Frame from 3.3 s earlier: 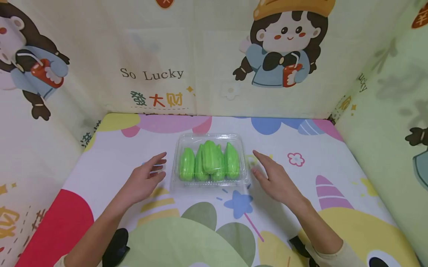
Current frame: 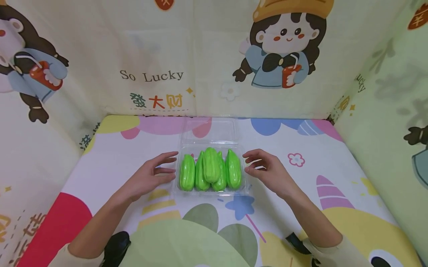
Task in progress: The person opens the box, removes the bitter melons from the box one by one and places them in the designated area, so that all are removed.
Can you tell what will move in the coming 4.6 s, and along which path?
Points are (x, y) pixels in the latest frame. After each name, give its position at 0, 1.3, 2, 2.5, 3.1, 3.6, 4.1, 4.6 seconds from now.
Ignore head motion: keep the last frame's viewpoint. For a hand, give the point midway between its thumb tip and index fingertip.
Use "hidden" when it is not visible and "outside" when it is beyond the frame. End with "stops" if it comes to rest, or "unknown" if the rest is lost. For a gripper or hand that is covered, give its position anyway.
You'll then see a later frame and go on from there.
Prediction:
green bitter melon: (211, 165) (210, 166) (212, 166) (217, 161) (230, 150) (242, 146) (253, 143) (260, 143)
right hand: (244, 164) (205, 165) (206, 166) (212, 161) (227, 150) (242, 145) (253, 141) (259, 142)

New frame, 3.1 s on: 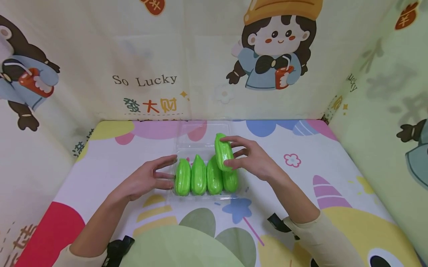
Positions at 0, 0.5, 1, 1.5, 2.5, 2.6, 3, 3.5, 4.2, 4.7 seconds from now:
green bitter melon: (223, 152) (236, 147) (248, 144) (254, 144) (257, 151) stops
right hand: (222, 153) (237, 147) (248, 143) (254, 143) (255, 150) (255, 150) (254, 149) (255, 146) (253, 143) (242, 144)

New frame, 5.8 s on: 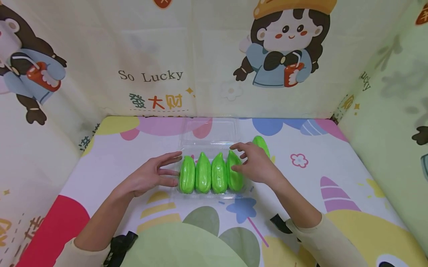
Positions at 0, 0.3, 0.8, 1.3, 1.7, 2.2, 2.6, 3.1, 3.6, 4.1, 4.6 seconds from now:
green bitter melon: (235, 171) (234, 172) (232, 172) (232, 172) (232, 172) (232, 171) (232, 168) (232, 167) (232, 166) (235, 164) (242, 160)
right hand: (231, 159) (229, 164) (227, 170) (228, 174) (229, 171) (230, 168) (230, 166) (231, 165) (231, 163) (233, 161) (239, 156)

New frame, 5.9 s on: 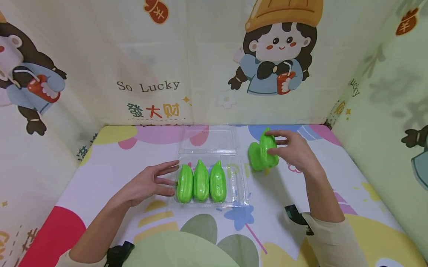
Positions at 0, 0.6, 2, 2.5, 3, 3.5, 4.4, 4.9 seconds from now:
green bitter melon: (268, 148) (278, 149) (273, 158) stops
right hand: (267, 143) (274, 144) (272, 152) (271, 151) (270, 149) (268, 141) (249, 141) (234, 150)

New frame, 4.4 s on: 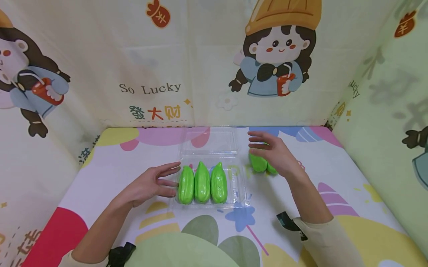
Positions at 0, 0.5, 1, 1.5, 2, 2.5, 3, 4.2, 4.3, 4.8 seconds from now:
right hand: (250, 142) (235, 151) (221, 166) (216, 176) (215, 180) (218, 186) (218, 185) (219, 181) stops

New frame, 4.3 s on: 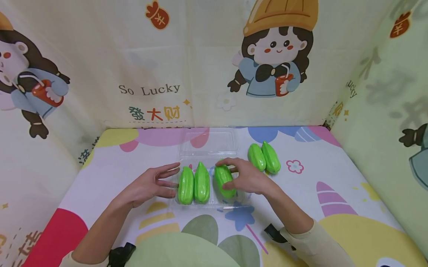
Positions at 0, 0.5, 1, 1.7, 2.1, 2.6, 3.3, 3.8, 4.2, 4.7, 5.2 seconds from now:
green bitter melon: (225, 182) (224, 182) (228, 178) (245, 167) (252, 163) (261, 158) (272, 153) (274, 152) (281, 150) (284, 150) (287, 150)
right hand: (219, 179) (218, 179) (223, 176) (242, 165) (249, 160) (258, 153) (270, 146) (274, 145) (278, 144) (283, 143) (285, 144)

